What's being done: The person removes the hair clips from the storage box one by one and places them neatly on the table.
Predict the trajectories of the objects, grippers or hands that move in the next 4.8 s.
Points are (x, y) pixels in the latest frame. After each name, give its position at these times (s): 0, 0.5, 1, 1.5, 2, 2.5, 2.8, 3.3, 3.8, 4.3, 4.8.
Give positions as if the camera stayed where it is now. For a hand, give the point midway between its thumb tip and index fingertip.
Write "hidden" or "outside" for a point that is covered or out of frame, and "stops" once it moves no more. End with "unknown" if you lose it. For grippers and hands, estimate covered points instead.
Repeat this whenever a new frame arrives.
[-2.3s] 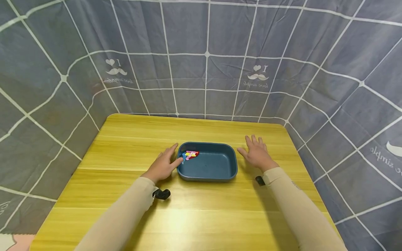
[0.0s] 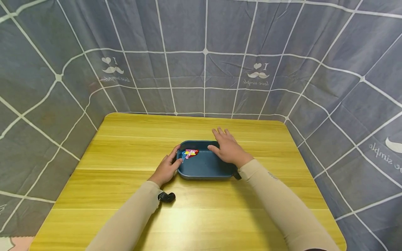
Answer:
right hand: (208, 138) (195, 141) (189, 146) (187, 150) (184, 155) (185, 159) stops

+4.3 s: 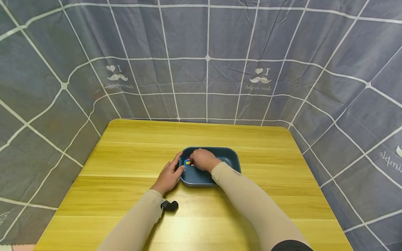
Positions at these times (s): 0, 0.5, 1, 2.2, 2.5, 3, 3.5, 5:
red hair clip: hidden hidden (195, 157) (230, 132) (241, 132) (247, 139) (245, 149) (242, 152)
right hand: (190, 164) (190, 163) (191, 158) (225, 132) (236, 132) (243, 139) (242, 149) (239, 154)

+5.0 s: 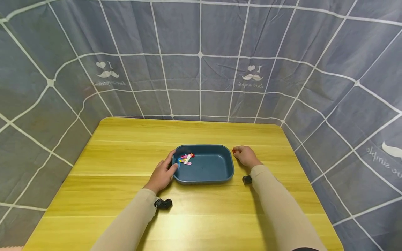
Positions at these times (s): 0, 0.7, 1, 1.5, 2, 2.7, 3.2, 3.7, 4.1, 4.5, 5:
right hand: (232, 152) (232, 152) (232, 152) (235, 146) (220, 134) (197, 142) (188, 147) (183, 149) (180, 152) (176, 157) (177, 161)

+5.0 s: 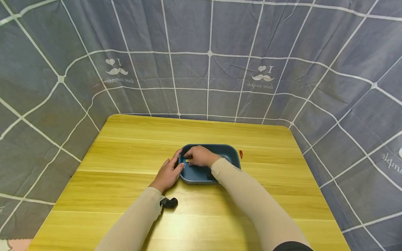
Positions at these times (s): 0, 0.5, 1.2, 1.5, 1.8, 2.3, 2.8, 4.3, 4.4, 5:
white hair clip: hidden hidden hidden hidden hidden hidden (195, 151) (244, 141) (245, 143) (246, 152)
right hand: (184, 161) (187, 162) (187, 162) (187, 161) (186, 162) (187, 160) (192, 150) (241, 140) (243, 142) (243, 152)

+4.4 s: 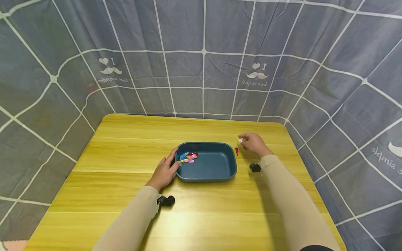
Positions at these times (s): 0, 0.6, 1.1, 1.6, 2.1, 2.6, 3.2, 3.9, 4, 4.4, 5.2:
white hair clip: (241, 141) (241, 150) (241, 151) stops
right hand: (238, 140) (239, 150) (238, 151) (239, 151) (239, 151) (239, 151) (239, 150) (233, 137) (227, 136) (207, 142) (191, 152)

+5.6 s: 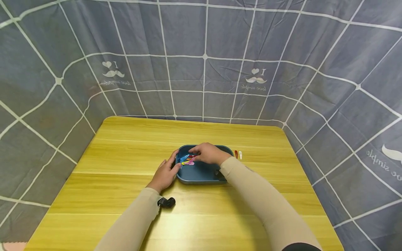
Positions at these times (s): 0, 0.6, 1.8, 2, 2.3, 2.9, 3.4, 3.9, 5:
pink hair clip: hidden hidden hidden hidden hidden hidden hidden (195, 157) (217, 145)
right hand: (189, 156) (185, 159) (184, 164) (185, 162) (185, 160) (186, 160) (188, 158) (191, 154) (211, 137)

